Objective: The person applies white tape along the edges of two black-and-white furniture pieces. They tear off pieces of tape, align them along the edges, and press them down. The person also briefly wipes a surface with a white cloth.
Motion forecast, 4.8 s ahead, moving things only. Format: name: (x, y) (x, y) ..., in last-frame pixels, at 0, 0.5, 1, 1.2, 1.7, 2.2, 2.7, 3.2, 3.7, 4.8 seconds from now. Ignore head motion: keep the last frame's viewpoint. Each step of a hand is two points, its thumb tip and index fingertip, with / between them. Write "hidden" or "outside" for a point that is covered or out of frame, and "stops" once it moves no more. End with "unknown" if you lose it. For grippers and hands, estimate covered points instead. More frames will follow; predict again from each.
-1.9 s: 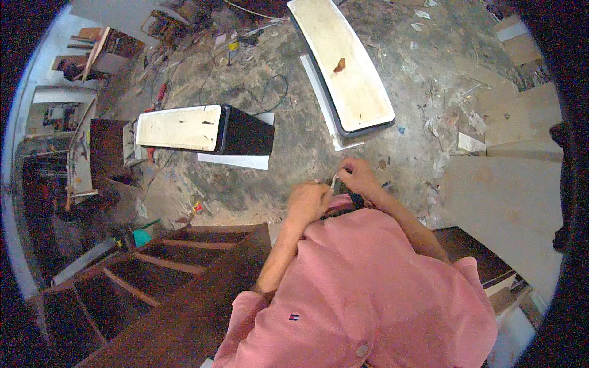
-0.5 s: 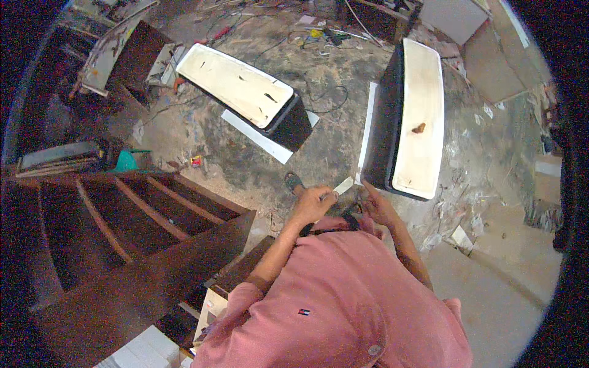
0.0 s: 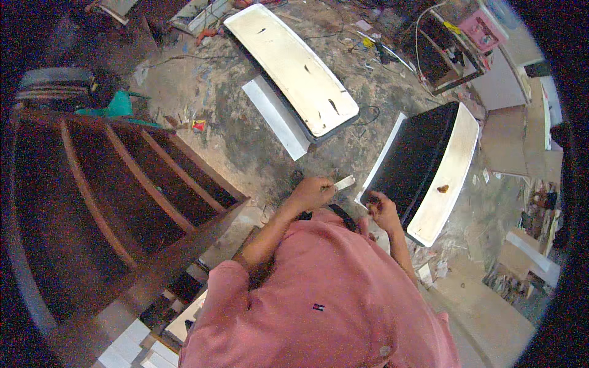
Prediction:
roll of white masking tape: (341, 185) (355, 177) (372, 159) (367, 159) (366, 152) (382, 124) (383, 123) (377, 104) (384, 102) (366, 125)
left hand: (336, 189)/(333, 187) (350, 180)/(347, 181) (372, 160)/(368, 163) (372, 157)/(366, 160) (371, 155)/(364, 153) (383, 125)/(378, 131) (381, 117)/(378, 124) (377, 110)/(377, 114) (389, 102)/(386, 108) (363, 118)/(362, 122)
right hand: (371, 206)/(371, 191) (372, 179)/(372, 171) (377, 158)/(372, 151) (376, 147)/(372, 148) (379, 141)/(374, 139) (382, 109)/(381, 110) (377, 101)/(373, 102) (377, 88)/(372, 89) (371, 90)/(369, 92) (350, 97)/(346, 98)

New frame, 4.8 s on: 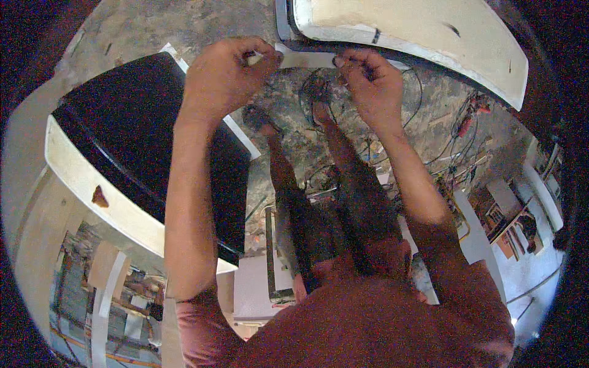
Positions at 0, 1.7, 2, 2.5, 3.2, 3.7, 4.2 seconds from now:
roll of white masking tape: (256, 61) (261, 46) stops
strip of white tape: (306, 60) (315, 52) stops
left hand: (276, 59)/(268, 56) (283, 49)/(272, 48) (280, 46)/(270, 44) (278, 46)/(271, 45) (283, 42)/(273, 49) stops
right hand: (339, 64)/(341, 59) (345, 55)/(361, 52) (345, 50)/(360, 51) (342, 51)/(357, 52) (344, 52)/(361, 53) stops

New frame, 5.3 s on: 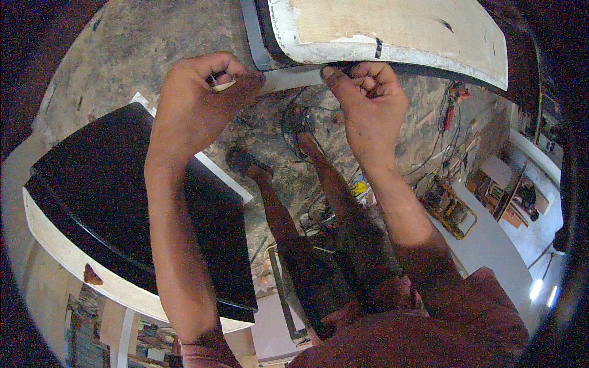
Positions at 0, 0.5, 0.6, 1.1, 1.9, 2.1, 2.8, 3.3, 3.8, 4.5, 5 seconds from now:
roll of white masking tape: (226, 86) (225, 83) (224, 84) (228, 81) (234, 82) (240, 84) (252, 99) (256, 89) (289, 105) (264, 254) (207, 274)
strip of white tape: (294, 77) (291, 79) (291, 82) (295, 78) (304, 70) (307, 71) (305, 77) (298, 85) (306, 77) stops
left hand: (255, 80)/(245, 85) (253, 79)/(242, 85) (253, 78)/(241, 84) (255, 78)/(248, 80) (257, 83)/(254, 78) (260, 86)/(255, 75) (265, 87)/(257, 79) (268, 80)/(267, 73) (288, 81)/(284, 80) (249, 242)/(251, 236) (200, 260)/(201, 259)
right hand: (329, 73)/(348, 74) (327, 71)/(348, 77) (328, 72)/(348, 83) (309, 115)/(299, 85) (306, 120)/(287, 77) (308, 130)/(291, 73) (308, 142)/(291, 73) (306, 137)/(299, 69) (317, 138)/(305, 68) (287, 272)/(266, 247) (419, 202)/(422, 202)

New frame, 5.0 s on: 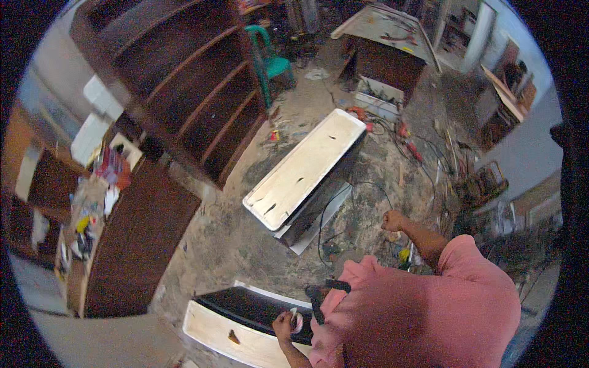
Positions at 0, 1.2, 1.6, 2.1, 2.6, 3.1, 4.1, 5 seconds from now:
roll of white masking tape: (295, 321) (293, 302) (257, 285) (198, 259) (250, 240) (242, 228) (228, 234) (212, 228)
left hand: (288, 312)/(290, 314) (289, 301)/(291, 303) (252, 284)/(253, 285) (192, 251)/(194, 253) (247, 232)/(248, 233) (244, 225)/(246, 223) (226, 238)/(232, 235) (217, 231)/(216, 231)
right hand: (382, 228)/(388, 225) (368, 208)/(372, 210) (352, 207)/(354, 209) (345, 284)/(347, 284) (334, 261)/(337, 263) (267, 237)/(270, 238) (229, 241)/(233, 242) (231, 249)/(233, 253)

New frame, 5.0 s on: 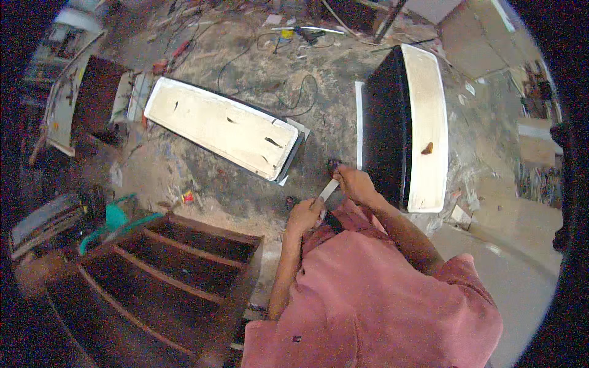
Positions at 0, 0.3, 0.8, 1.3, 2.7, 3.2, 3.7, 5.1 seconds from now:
roll of white masking tape: (319, 210) (310, 186) (302, 172) (308, 168) hidden hidden hidden hidden
strip of white tape: (329, 190) (319, 175) (309, 157) (310, 149) (301, 140) (301, 140) (300, 139) (303, 135)
left hand: (321, 200)/(320, 204) (310, 191)/(309, 191) (304, 168)/(299, 166) (314, 167)/(305, 157) (303, 160)/(299, 148) (303, 161)/(297, 150) stops
right hand: (336, 177)/(340, 175) (324, 164)/(324, 165) (314, 145)/(311, 144) (311, 140)/(310, 140) (305, 135)/(304, 134) (305, 135)/(304, 134) (304, 135)/(304, 134) (302, 140)/(303, 121)

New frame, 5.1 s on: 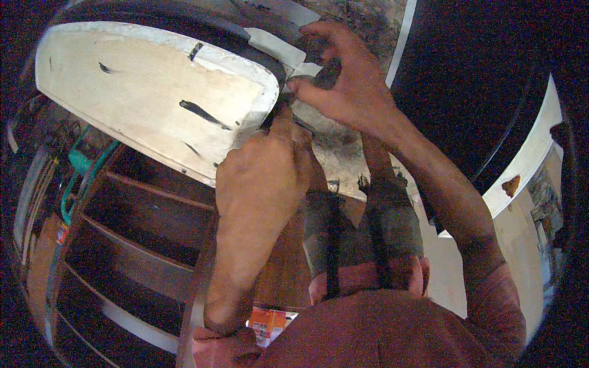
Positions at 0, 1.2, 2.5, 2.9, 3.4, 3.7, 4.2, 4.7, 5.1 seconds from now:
roll of white masking tape: hidden hidden (288, 153) (289, 152) (289, 149) (303, 144) (326, 211) (291, 286) (227, 340)
strip of white tape: (302, 74) (310, 78) (296, 96) (301, 94) (306, 94) (308, 94) (299, 96) stops
left hand: (295, 143)/(279, 125) (323, 158)/(291, 117) (290, 144)/(277, 140) (294, 145)/(280, 140) (295, 145)/(281, 138) (309, 145)/(295, 137) (330, 212)/(322, 203) (279, 268)/(279, 256) (217, 345)/(199, 307)
right hand: (297, 84)/(307, 31) (292, 87)/(313, 46) (298, 94)/(308, 59) (299, 101)/(312, 65) (297, 102)/(315, 67) (296, 101)/(313, 69) (321, 139)/(331, 97) (295, 309)/(290, 271) (233, 353)/(234, 346)

